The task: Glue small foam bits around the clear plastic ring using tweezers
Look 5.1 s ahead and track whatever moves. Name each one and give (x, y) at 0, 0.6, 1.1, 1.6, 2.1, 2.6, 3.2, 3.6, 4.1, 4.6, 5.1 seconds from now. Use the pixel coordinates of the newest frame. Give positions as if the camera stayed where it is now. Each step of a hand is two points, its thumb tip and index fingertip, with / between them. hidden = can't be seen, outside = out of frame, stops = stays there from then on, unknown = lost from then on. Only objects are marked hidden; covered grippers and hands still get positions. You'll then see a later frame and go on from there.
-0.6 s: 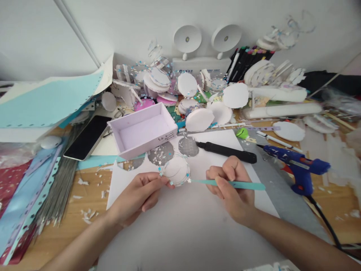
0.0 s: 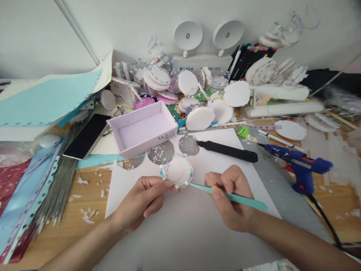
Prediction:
teal tweezers: (228, 196) (228, 196) (227, 193) (228, 198) (226, 207) (236, 172) (228, 156) (214, 167) (204, 187) (226, 195) (222, 210)
clear decorated ring with white foam base: (178, 172) (178, 172) (177, 172) (178, 173) (180, 176) (170, 171) (154, 156) (156, 161) (165, 167) (175, 175) (173, 169)
small white foam bit: (186, 184) (186, 183) (185, 183) (185, 183) (187, 184) (173, 180) hidden hidden hidden hidden hidden
small blue foam star: hidden hidden hidden hidden hidden hidden (180, 176) (180, 176) (181, 174) (193, 169) (186, 180)
left hand: (172, 181)/(176, 196) (172, 181)/(175, 196) (171, 180)/(175, 196) (170, 180)/(175, 196) (168, 179)/(173, 192) (157, 173)/(160, 190) (138, 165)/(132, 185) (139, 167)/(141, 180) (152, 170)/(147, 193) (168, 178)/(171, 194) (165, 180)/(162, 201)
right hand: (215, 186)/(228, 194) (216, 186)/(228, 195) (216, 184)/(227, 192) (211, 189)/(229, 198) (210, 197)/(232, 210) (227, 164)/(236, 171) (221, 150)/(222, 153) (204, 165)/(209, 164) (199, 184)/(199, 190) (211, 186)/(229, 204) (207, 199)/(225, 221)

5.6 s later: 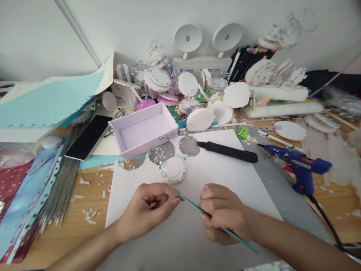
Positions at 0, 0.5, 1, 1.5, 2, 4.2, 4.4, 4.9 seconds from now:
teal tweezers: (218, 222) (221, 214) (221, 215) (237, 201) (183, 220) (175, 226) stops
blue hot glue gun: (300, 164) (300, 164) (300, 164) (300, 164) (300, 164) outside (328, 156) (216, 173)
small blue foam star: (180, 195) (179, 199) (180, 199) (195, 177) hidden (166, 195) (171, 192) (173, 192)
left hand: (178, 198)/(179, 204) (178, 200)/(181, 207) (179, 200)/(181, 207) (179, 206)/(176, 218) (187, 208)/(172, 244) (182, 221)/(153, 227) (181, 220)/(155, 226) (180, 218)/(155, 222)
right hand: (202, 215)/(216, 238) (206, 211)/(224, 224) (209, 216)/(224, 225) (224, 195)/(240, 213) (187, 240)/(190, 241) (305, 162)/(335, 162) (264, 160)/(280, 158) (218, 179)/(223, 179)

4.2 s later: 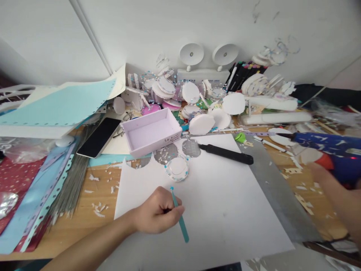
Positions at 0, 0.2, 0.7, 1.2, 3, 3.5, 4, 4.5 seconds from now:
blue hot glue gun: (336, 149) (290, 145) (219, 166) (218, 168) (241, 158) (298, 168) (292, 170) (292, 170)
small blue foam star: (172, 188) (176, 186) (178, 186) (179, 186) (179, 187) (179, 186) (173, 179) (169, 176)
left hand: (186, 211)/(160, 216) (185, 211)/(162, 215) (184, 209)/(163, 211) (185, 209)/(164, 212) (185, 210)/(162, 211) (187, 209)/(162, 212) (182, 202)/(158, 217) (183, 193)/(162, 213)
right hand: (295, 163)/(319, 163) (258, 159)/(272, 157) (218, 176)/(222, 177) (218, 178)/(220, 177) (231, 165)/(239, 163) (278, 172)/(291, 177) unknown

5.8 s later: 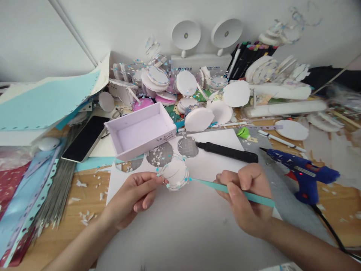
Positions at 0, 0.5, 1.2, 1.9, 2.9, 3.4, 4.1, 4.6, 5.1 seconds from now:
teal tweezers: (232, 191) (229, 196) (228, 200) (225, 185) (225, 162) (220, 179) (222, 183) (222, 185) (224, 187)
small white foam bit: hidden hidden hidden hidden (171, 179) (175, 195) (179, 195) stops
small blue foam star: (190, 178) (188, 180) (188, 180) (187, 180) (183, 181) (185, 190) stops
left hand: (165, 177)/(165, 187) (167, 179)/(166, 190) (167, 180)/(169, 189) (165, 178)/(169, 187) (158, 174)/(161, 181) (164, 183)/(163, 189) (169, 185)/(165, 193) stops
right hand: (230, 182)/(243, 190) (224, 188)/(240, 200) (215, 195)/(241, 207) (222, 177)/(232, 184) (229, 154)/(230, 162) (212, 173)/(221, 177) (212, 176)/(222, 179) (214, 179)/(224, 182) (214, 182)/(226, 185)

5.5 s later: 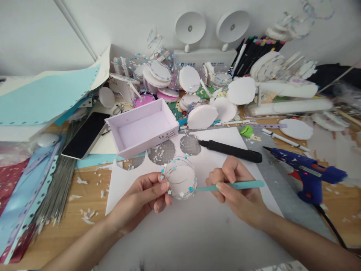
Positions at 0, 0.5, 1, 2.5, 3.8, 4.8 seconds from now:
teal tweezers: (230, 187) (231, 188) (230, 187) (214, 190) (210, 213) (211, 216)
small blue foam star: (191, 190) (192, 192) (191, 190) (190, 198) (187, 190) (189, 193)
left hand: (171, 183)/(166, 192) (171, 183)/(167, 194) (169, 184)/(166, 194) (177, 192)/(172, 195) (179, 194)/(164, 199) (178, 192)/(167, 196)
right hand: (217, 180)/(231, 184) (218, 182)/(232, 184) (218, 181)/(232, 184) (212, 187)/(220, 187) (204, 210)/(222, 229) (200, 216)/(215, 233)

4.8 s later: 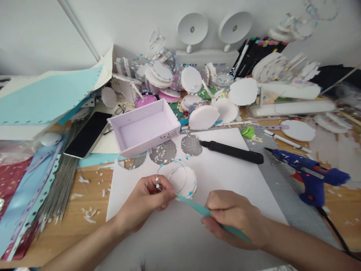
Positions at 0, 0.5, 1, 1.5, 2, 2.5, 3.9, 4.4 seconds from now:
teal tweezers: (212, 217) (208, 232) (250, 243) (231, 170) (230, 162) (229, 161) (236, 175) (227, 193)
clear decorated ring with white foam base: (180, 180) (180, 179) (172, 169) (180, 182) (179, 187) (178, 181) (173, 174) (175, 176)
small blue foam star: (191, 193) (191, 191) (182, 175) (187, 195) (179, 203) (180, 197) (177, 189) (176, 191)
left hand: (179, 192)/(169, 196) (179, 192)/(169, 198) (170, 179)/(163, 186) (168, 181)/(167, 199) (159, 178)/(138, 199) (175, 197)/(179, 166) (173, 190)/(166, 157) (171, 206)/(173, 196)
right hand: (201, 217)/(216, 234) (205, 229)/(216, 251) (229, 231)/(245, 246) (230, 161)/(229, 169) (221, 158)/(223, 158) (220, 158)/(220, 159) (224, 173)/(233, 178) (219, 194)/(230, 197)

